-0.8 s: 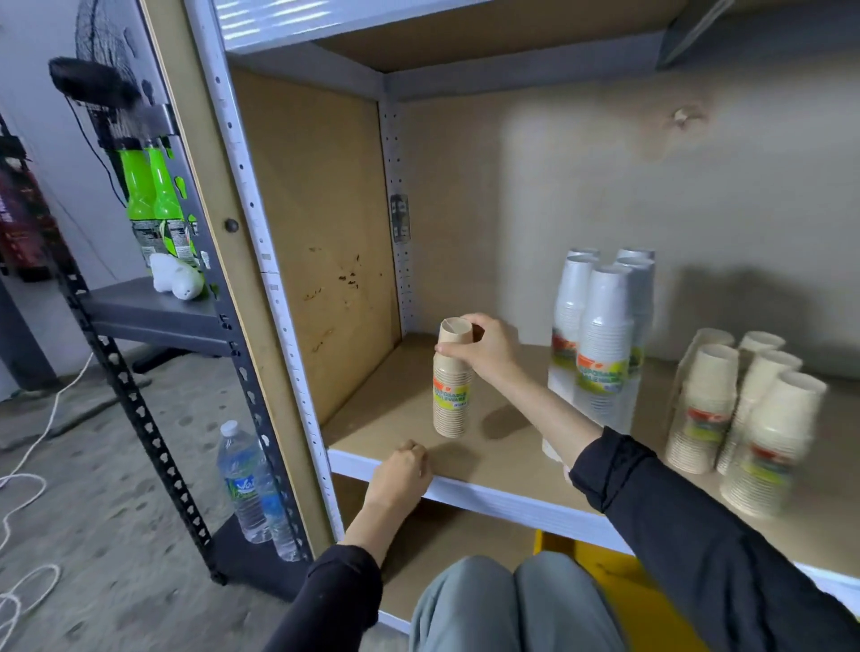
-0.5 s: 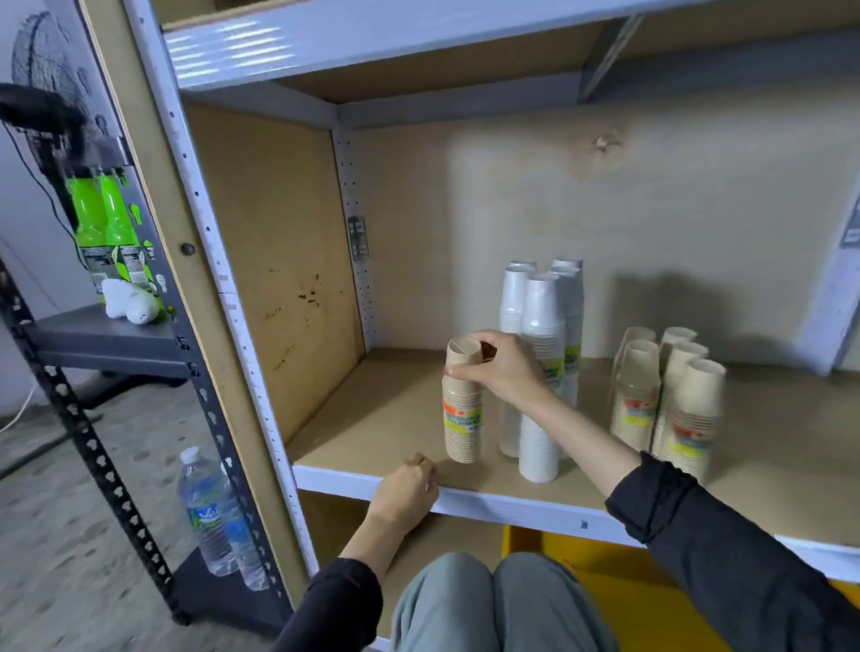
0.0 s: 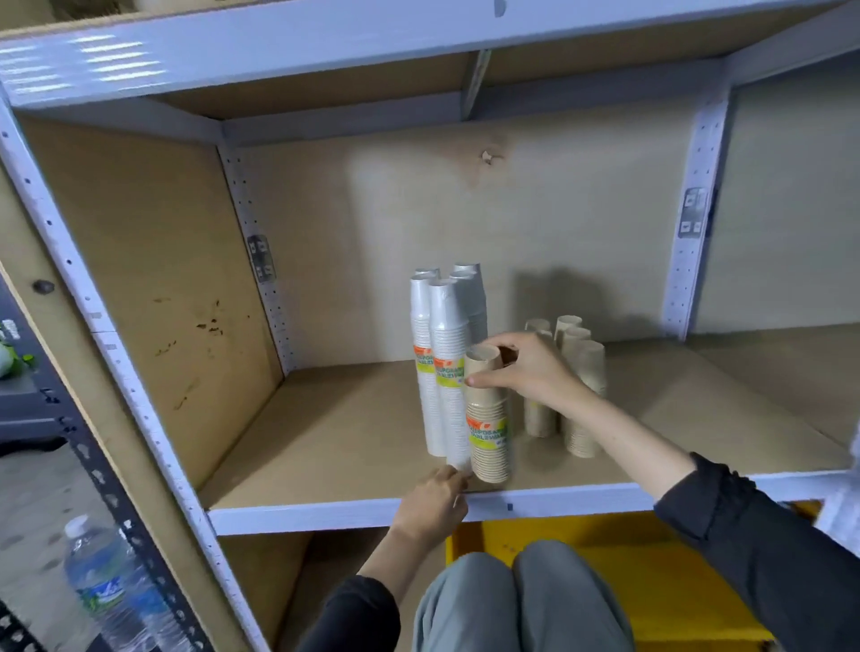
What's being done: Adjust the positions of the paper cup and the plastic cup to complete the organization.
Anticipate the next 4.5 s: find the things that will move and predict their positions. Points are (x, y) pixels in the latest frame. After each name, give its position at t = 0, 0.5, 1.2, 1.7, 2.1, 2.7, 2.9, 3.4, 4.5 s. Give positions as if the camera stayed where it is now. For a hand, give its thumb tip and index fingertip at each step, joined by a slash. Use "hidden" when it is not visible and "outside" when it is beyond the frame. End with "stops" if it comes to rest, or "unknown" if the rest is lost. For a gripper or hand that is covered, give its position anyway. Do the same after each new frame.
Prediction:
stack of brown paper cups: (488, 415) (548, 392) (548, 400) stops
left hand: (458, 488)/(459, 477) (528, 471)/(523, 481) (531, 429)/(522, 428) (548, 424)/(526, 405) (560, 424)/(533, 400) (562, 423)/(535, 399) (563, 438)/(530, 408) (571, 459)/(519, 416) (592, 443)/(522, 410)
right hand: (463, 384)/(466, 365) (523, 374)/(537, 355) (540, 376)/(539, 352) (562, 360)/(557, 331) (587, 366)/(594, 332) (586, 369)/(594, 348) (585, 386)/(607, 377) (576, 449)/(616, 400) (584, 445)/(584, 409)

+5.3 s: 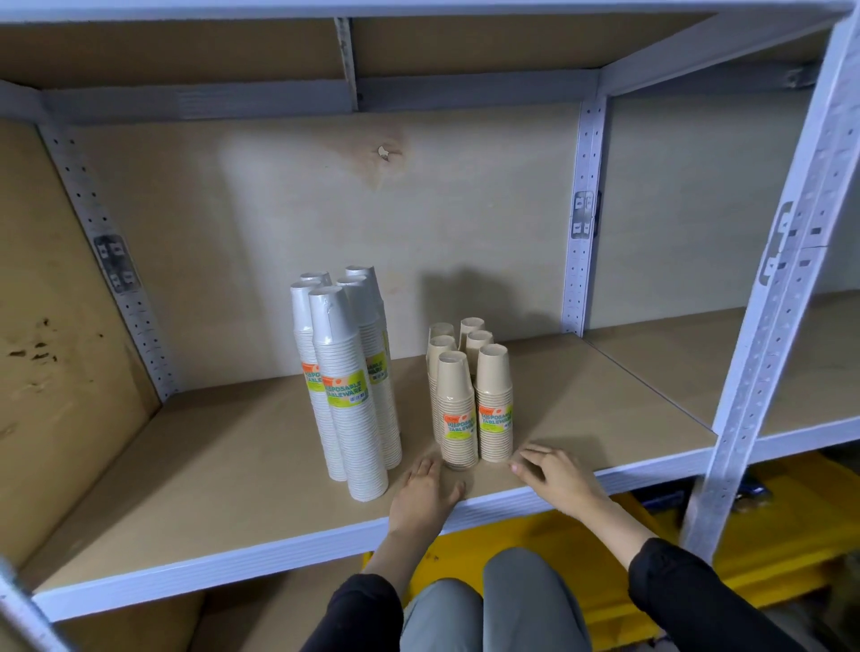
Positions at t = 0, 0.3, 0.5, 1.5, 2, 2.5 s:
left hand: (460, 477)/(436, 448) (431, 508)/(432, 498) (394, 519)/(393, 518) (361, 491)/(310, 450) (357, 489)/(328, 437) (361, 494)/(323, 448)
right hand: (512, 460)/(516, 447) (473, 488)/(480, 498) (405, 496)/(423, 471) (358, 495)/(404, 429) stops

